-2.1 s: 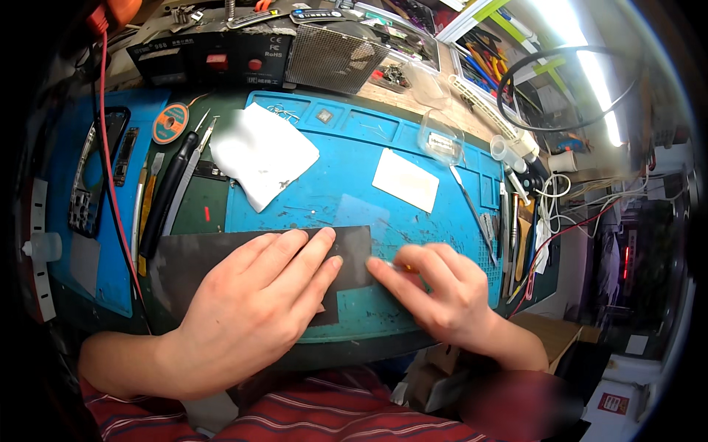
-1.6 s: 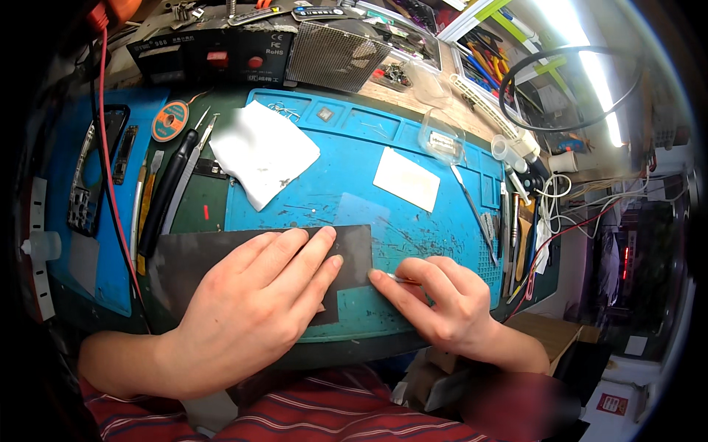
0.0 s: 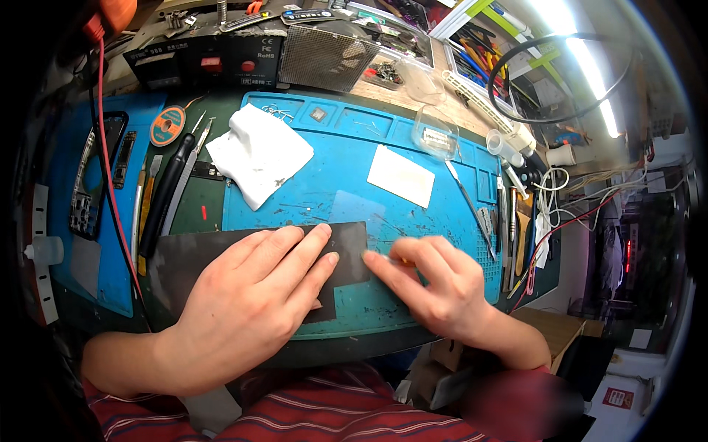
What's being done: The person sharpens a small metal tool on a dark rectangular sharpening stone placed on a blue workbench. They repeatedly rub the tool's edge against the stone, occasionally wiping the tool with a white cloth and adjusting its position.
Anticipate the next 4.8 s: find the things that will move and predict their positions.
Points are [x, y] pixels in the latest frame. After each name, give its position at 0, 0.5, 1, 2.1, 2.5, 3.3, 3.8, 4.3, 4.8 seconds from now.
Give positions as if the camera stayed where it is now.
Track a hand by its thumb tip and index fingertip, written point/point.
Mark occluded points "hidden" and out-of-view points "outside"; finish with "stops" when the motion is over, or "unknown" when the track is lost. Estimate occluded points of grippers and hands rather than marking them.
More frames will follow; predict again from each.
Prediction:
right hand: [396, 270]/[375, 254] [397, 268]/[373, 246] [404, 282]/[377, 259] [405, 285]/[377, 265] [402, 272]/[372, 251] [406, 283]/[376, 258] stops

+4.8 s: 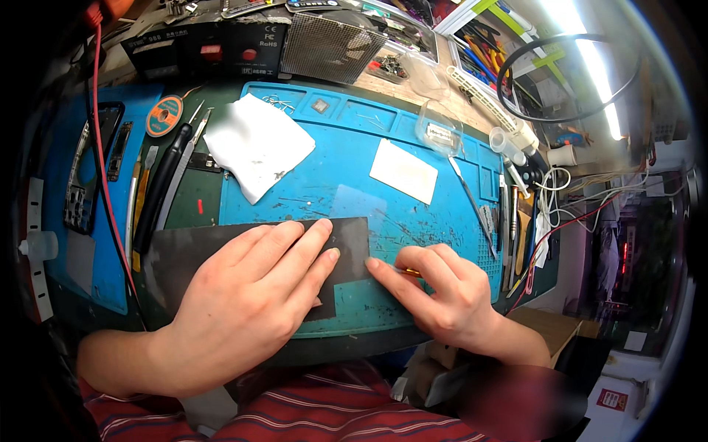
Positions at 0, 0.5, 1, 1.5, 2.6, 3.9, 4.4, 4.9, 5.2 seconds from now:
gold-handled precision blade tool: [410, 272] [409, 271] [407, 264] [408, 259] [411, 255] [411, 246] [408, 255] stops
right hand: [403, 278]/[376, 254] [401, 280]/[377, 258] [398, 275]/[376, 256] [402, 273]/[375, 251] [401, 270]/[375, 248] [401, 262]/[376, 239] [396, 262]/[373, 243] stops

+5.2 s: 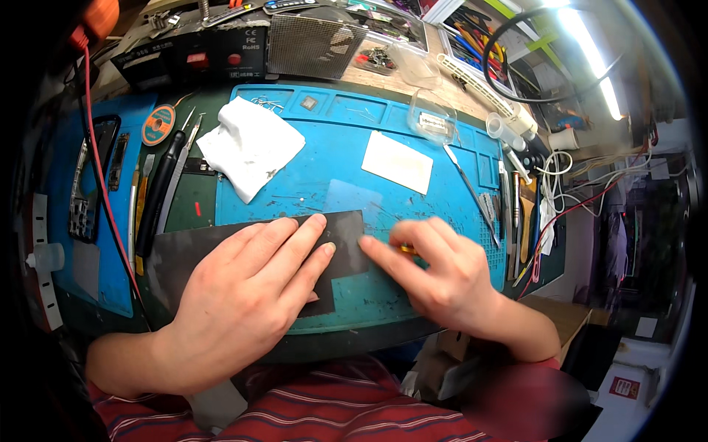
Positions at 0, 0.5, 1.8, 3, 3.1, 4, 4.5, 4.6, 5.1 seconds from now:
gold-handled precision blade tool: [407, 250] [410, 260] [410, 271] [408, 257] [405, 249] [405, 248] [422, 245] [423, 227] [363, 197]
left hand: [295, 300]/[320, 249] [295, 299]/[321, 248] [294, 300]/[322, 250] [294, 299]/[321, 249] [294, 299]/[321, 249] [293, 299]/[322, 249] [292, 282]/[317, 241] [270, 236]/[292, 198] [241, 153]/[253, 111]
right hand: [396, 258]/[371, 239] [398, 266]/[374, 243] [399, 281]/[378, 261] [398, 270]/[374, 247] [398, 269]/[373, 246] [394, 263]/[374, 240] [409, 260]/[379, 239] [406, 239]/[381, 211] [348, 203]/[339, 177]

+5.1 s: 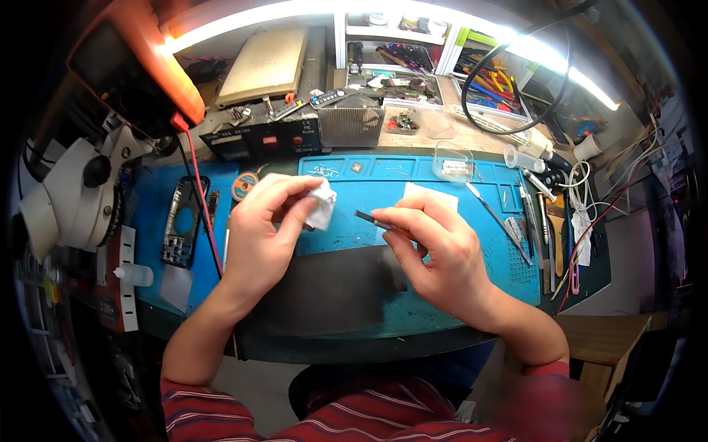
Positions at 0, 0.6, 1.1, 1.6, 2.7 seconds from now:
gold-handled precision blade tool: [398, 231] [392, 244] [391, 251] [425, 225] [538, 321]
white wiping cloth: [319, 206] [343, 240] [342, 224] [309, 202] [299, 183]
left hand: [311, 207]/[317, 177] [334, 238]/[323, 201] [322, 228]/[309, 189] [299, 211]/[295, 193] [400, 209]/[428, 184]
right hand: [389, 237]/[380, 218] [378, 256]/[362, 236] [378, 258]/[366, 231] [411, 226]/[404, 207] [529, 312]/[522, 292]

